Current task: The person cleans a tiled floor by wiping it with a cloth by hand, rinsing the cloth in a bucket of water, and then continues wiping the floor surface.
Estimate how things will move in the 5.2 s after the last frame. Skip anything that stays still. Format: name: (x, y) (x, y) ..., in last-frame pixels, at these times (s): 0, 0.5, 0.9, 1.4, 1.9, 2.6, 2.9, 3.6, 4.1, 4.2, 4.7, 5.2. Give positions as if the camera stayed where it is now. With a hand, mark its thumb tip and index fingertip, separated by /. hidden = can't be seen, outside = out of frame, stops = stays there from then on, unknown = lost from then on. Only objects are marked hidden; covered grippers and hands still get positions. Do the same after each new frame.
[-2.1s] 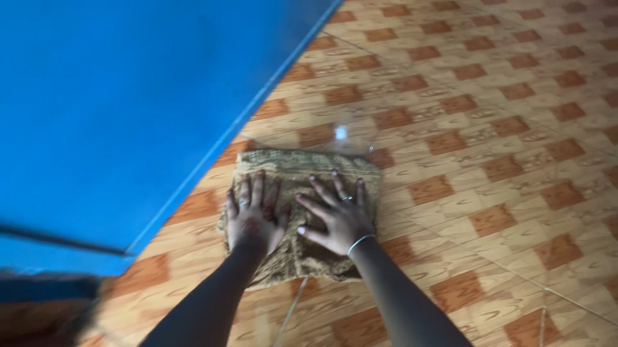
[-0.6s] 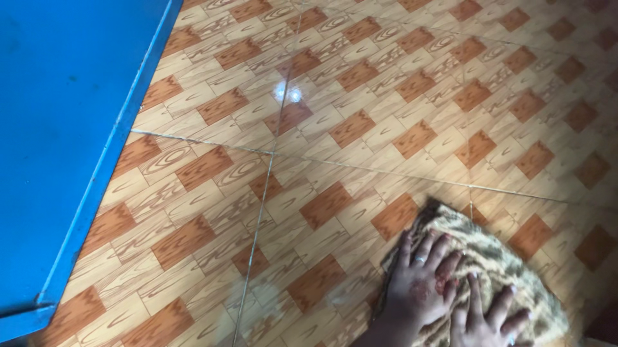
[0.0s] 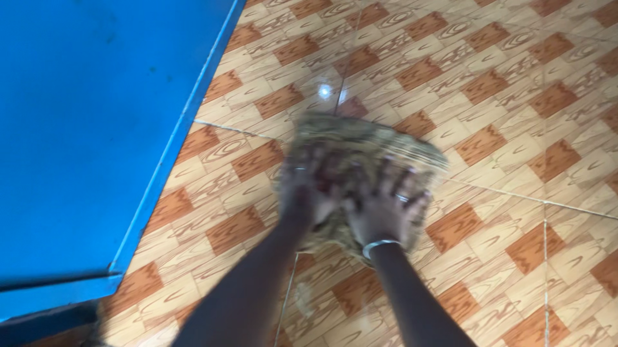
brown floor cloth: (359, 183) (283, 270) (445, 268) (483, 164) (489, 127) (516, 62) (538, 52) outside outside outside outside (456, 4)
left hand: (335, 185)/(326, 150) (270, 267)/(255, 232) (425, 264)/(418, 221) (469, 164)/(458, 130) (474, 129)/(465, 95) (446, 21)/(466, 3) (391, 29)/(377, 8) (392, 19)/outside (392, 19)/outside (392, 19)/outside (392, 19)/outside (395, 30)/(375, 1)
right hand: (346, 193)/(362, 159) (285, 293)/(284, 252) (444, 290)/(453, 248) (482, 177)/(488, 140) (482, 142)/(488, 103) (505, 70)/(536, 47) (530, 56)/(561, 40) outside outside outside (437, 6)/outside (438, 27)/(439, 9)

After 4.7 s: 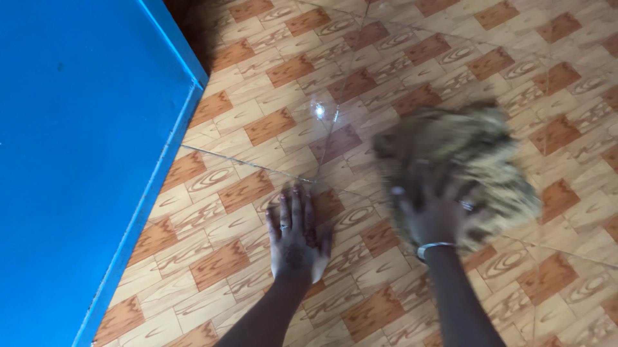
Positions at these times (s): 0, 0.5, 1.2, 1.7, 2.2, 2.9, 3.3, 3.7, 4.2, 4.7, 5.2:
brown floor cloth: (456, 175) (416, 200) outside (348, 226) (204, 335) outside outside outside (150, 328) outside outside
left hand: (330, 227)/(303, 190) (337, 234)/(313, 195) (334, 230)/(312, 193) (317, 220)/(287, 189) (192, 325)/(162, 298) outside outside outside outside outside outside
right hand: (395, 193)/(425, 159) (393, 227)/(395, 202) (537, 340)/(579, 337) (289, 270)/(318, 224) outside outside outside outside outside/(122, 305) outside outside

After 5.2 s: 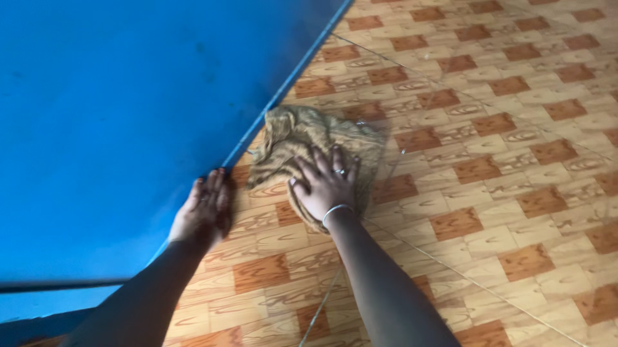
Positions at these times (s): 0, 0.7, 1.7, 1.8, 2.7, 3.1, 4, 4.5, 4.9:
brown floor cloth: (321, 162) outside outside outside (505, 268) (377, 240) outside outside outside
left hand: (228, 213)/(224, 181) (411, 247)/(410, 218) (478, 290)/(480, 255) (475, 289)/(478, 255) (316, 233)/(316, 203) (280, 231)/(274, 200) (349, 338)/(342, 290) outside outside
right hand: (292, 179)/(299, 154) (578, 295)/(611, 286) (615, 299)/outside (562, 275)/(598, 259) (454, 264)/(481, 246) (325, 251)/(346, 226) outside outside outside

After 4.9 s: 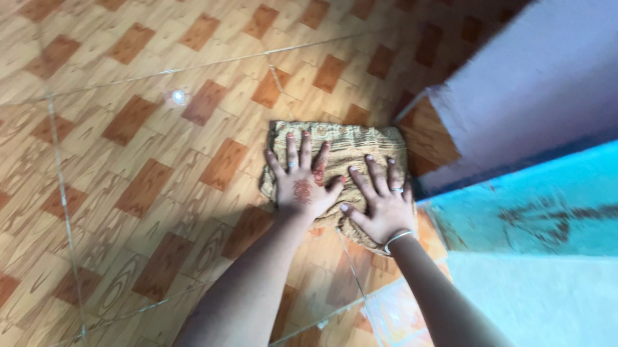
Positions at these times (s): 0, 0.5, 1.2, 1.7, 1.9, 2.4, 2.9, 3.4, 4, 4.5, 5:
brown floor cloth: (340, 181) (351, 218) (357, 244) (387, 293) (386, 289) (386, 282) (385, 283) (370, 288) outside outside outside
left hand: (343, 180)/(326, 139) (352, 211)/(355, 168) (356, 247)/(332, 215) (383, 300)/(358, 268) (383, 300)/(358, 268) (382, 296)/(358, 267) (381, 294)/(360, 264) (358, 295)/(339, 261) outside outside outside
right hand: (343, 210)/(352, 169) (329, 246)/(361, 217) (371, 279)/(370, 239) (394, 331)/(394, 289) (394, 324)/(384, 280) (397, 315)/(383, 272) (392, 310)/(387, 269) (369, 312)/(364, 270) outside outside outside

